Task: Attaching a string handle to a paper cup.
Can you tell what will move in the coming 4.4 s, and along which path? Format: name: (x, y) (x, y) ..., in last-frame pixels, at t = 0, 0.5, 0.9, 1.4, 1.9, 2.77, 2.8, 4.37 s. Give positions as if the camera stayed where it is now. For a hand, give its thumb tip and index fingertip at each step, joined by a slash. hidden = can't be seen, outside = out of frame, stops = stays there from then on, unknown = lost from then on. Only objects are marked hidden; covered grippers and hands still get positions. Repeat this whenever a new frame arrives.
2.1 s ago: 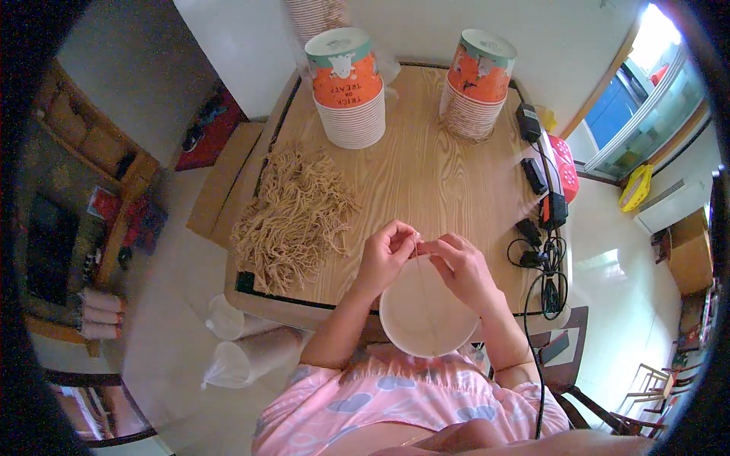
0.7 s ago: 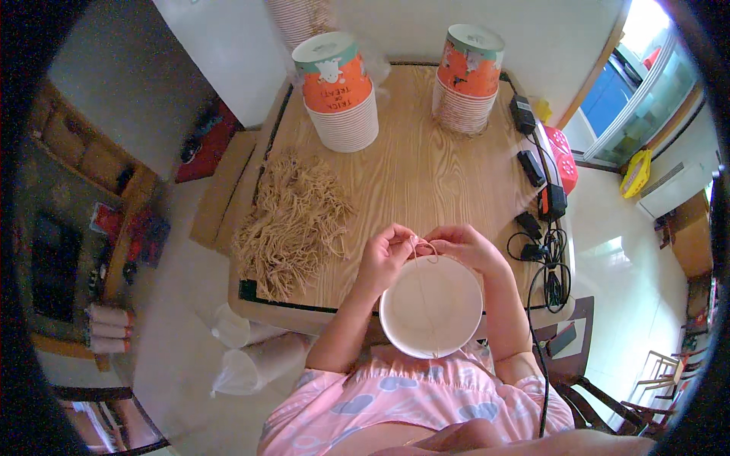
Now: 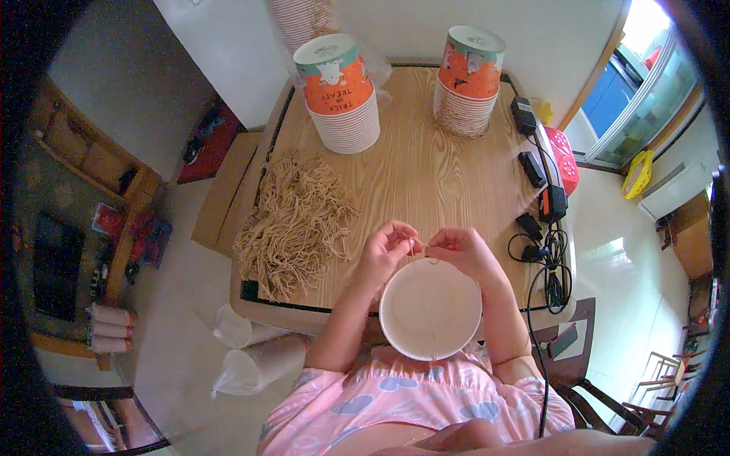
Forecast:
left hand: (412, 240)/(412, 234) (423, 250)/(423, 246) (424, 249)/(425, 249) (420, 241)/(422, 246) (419, 240)/(418, 236) (413, 244)/(419, 237) (415, 244)/(419, 236) (423, 236)/(423, 234)
right hand: (429, 251)/(429, 253) (428, 247)/(429, 248) (429, 242)/(429, 241) (428, 251)/(429, 246) (430, 235)/(432, 233) (430, 240)/(429, 235) (430, 240)/(429, 236) (440, 245)/(432, 243)

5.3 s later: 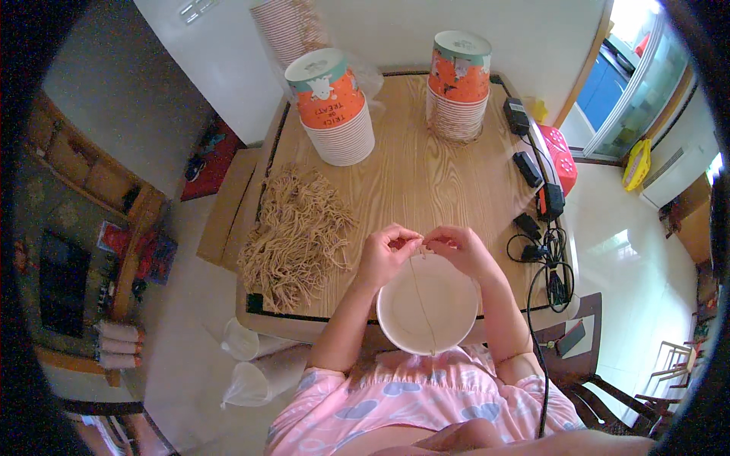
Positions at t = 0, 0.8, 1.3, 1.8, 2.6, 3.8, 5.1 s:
left hand: (418, 243)/(418, 239) (415, 249)/(415, 246) (412, 245)/(413, 239) (416, 240)/(414, 236) (412, 231)/(412, 234) stops
right hand: (430, 246)/(427, 242) (425, 247)/(424, 248) (424, 247)/(423, 246) (421, 247)/(421, 248) (424, 237)/(426, 235) (425, 276)/(422, 247) (425, 246)/(430, 245)

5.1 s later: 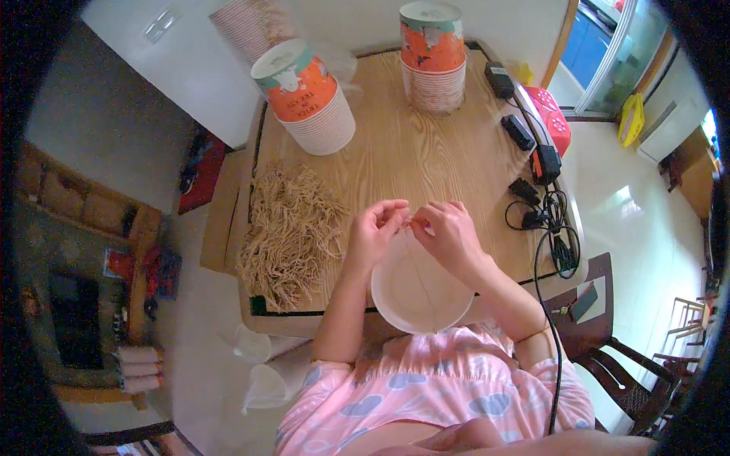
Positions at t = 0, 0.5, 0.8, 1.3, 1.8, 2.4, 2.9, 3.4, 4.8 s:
tan twine string: (415, 264) (420, 264) (417, 268) (419, 266) (419, 264) (414, 263) (413, 266) (395, 263) (395, 257)
left hand: (404, 213)/(405, 206) (404, 219)/(405, 217) (404, 222)/(403, 219) (404, 222)/(403, 219) (401, 215)/(400, 214) (406, 221)/(401, 220) (401, 219)/(395, 217) (408, 216)/(406, 208) (405, 207)/(406, 206)
right hand: (416, 225)/(421, 224) (416, 224)/(422, 224) (417, 223)/(419, 220) (416, 218)/(417, 220) (414, 210)/(415, 214) (412, 220)/(415, 219) (414, 223)/(416, 222) stops

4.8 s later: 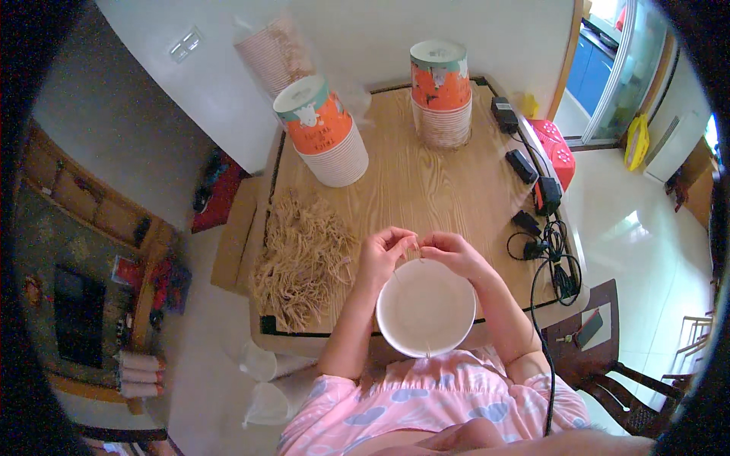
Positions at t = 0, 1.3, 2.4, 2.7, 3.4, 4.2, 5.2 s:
orange paper cup with white interior: (425, 308) (422, 308) (425, 301) (424, 301) (422, 302) (429, 308) (439, 318)
tan twine string: (400, 284) (399, 286) (400, 285) (402, 282) (404, 284) (411, 291) (424, 298)
right hand: (423, 251)/(422, 252) (420, 270)/(417, 254) (416, 251)/(420, 248) (420, 238)/(422, 244) (420, 237)/(420, 242) (426, 258)/(426, 255) (439, 257)/(441, 251)

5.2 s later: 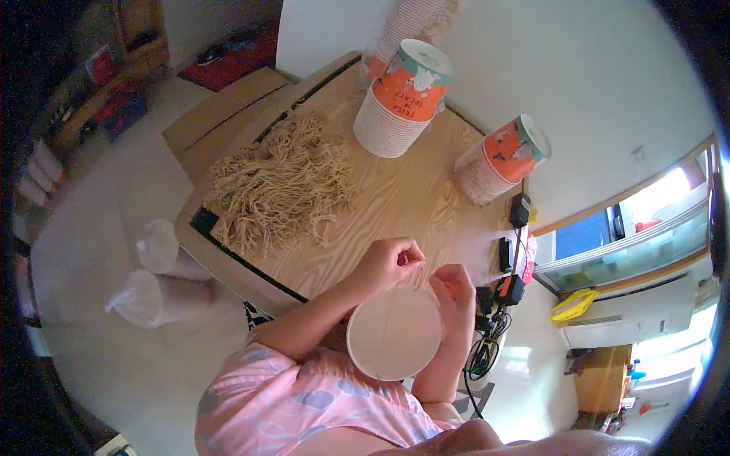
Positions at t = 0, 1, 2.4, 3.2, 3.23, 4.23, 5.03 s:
orange paper cup with white interior: (395, 332) (428, 309) (436, 301) (443, 300) (442, 300) (437, 282) (417, 315)
tan twine string: (392, 307) (431, 277) (430, 281) (413, 273) (413, 271) (430, 280) (428, 300)
left hand: (420, 264)/(418, 262) (414, 264)/(410, 263) (423, 281)/(421, 276) (407, 260)/(405, 263) (408, 256)/(406, 260) (411, 236)/(413, 237) (425, 254)/(426, 253)
right hand: (430, 282)/(435, 278) (442, 278)/(448, 267) (438, 284)/(445, 280) (422, 283)/(424, 281) (421, 283)/(423, 281) (398, 298)/(404, 293) (430, 273)/(434, 266)

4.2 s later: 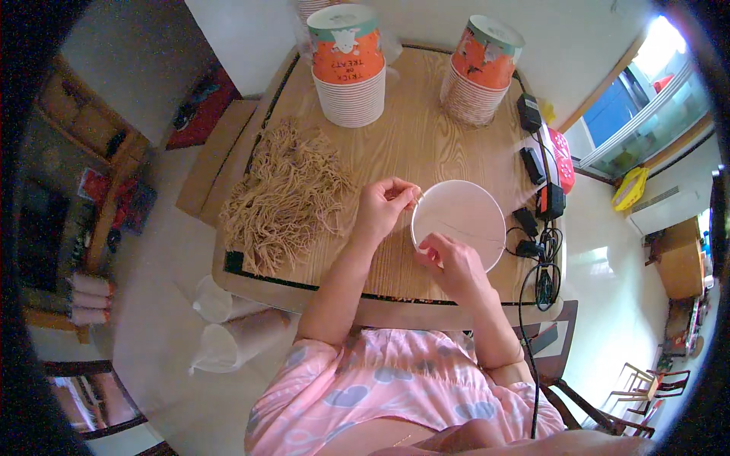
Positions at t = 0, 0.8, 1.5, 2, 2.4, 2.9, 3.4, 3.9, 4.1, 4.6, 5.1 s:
orange paper cup with white interior: (457, 227) (449, 268) (440, 269) (439, 267) (438, 265) (436, 265) (434, 261) stops
tan twine string: (452, 227) (456, 249) (456, 249) (449, 245) (446, 240) (440, 239) (436, 241) (436, 241) (438, 244) (441, 242) (441, 236)
left hand: (413, 191)/(415, 190) (434, 203)/(434, 202) (433, 218)/(431, 212) (425, 205)/(422, 202) (419, 205)/(416, 200) (417, 205)/(412, 200) (413, 197)/(412, 193) (415, 198)/(414, 194) (415, 201)/(408, 195) (412, 204)/(413, 201) (414, 208)/(414, 202)
right hand: (422, 258)/(428, 250) (446, 221)/(447, 211) (446, 200)/(445, 197) (435, 199)/(431, 194) (429, 199)/(428, 195) (425, 199)/(425, 199) (418, 203)/(420, 199) (419, 203)/(423, 199) (420, 201)/(423, 198) (422, 201)/(418, 199) (433, 195)/(422, 191)

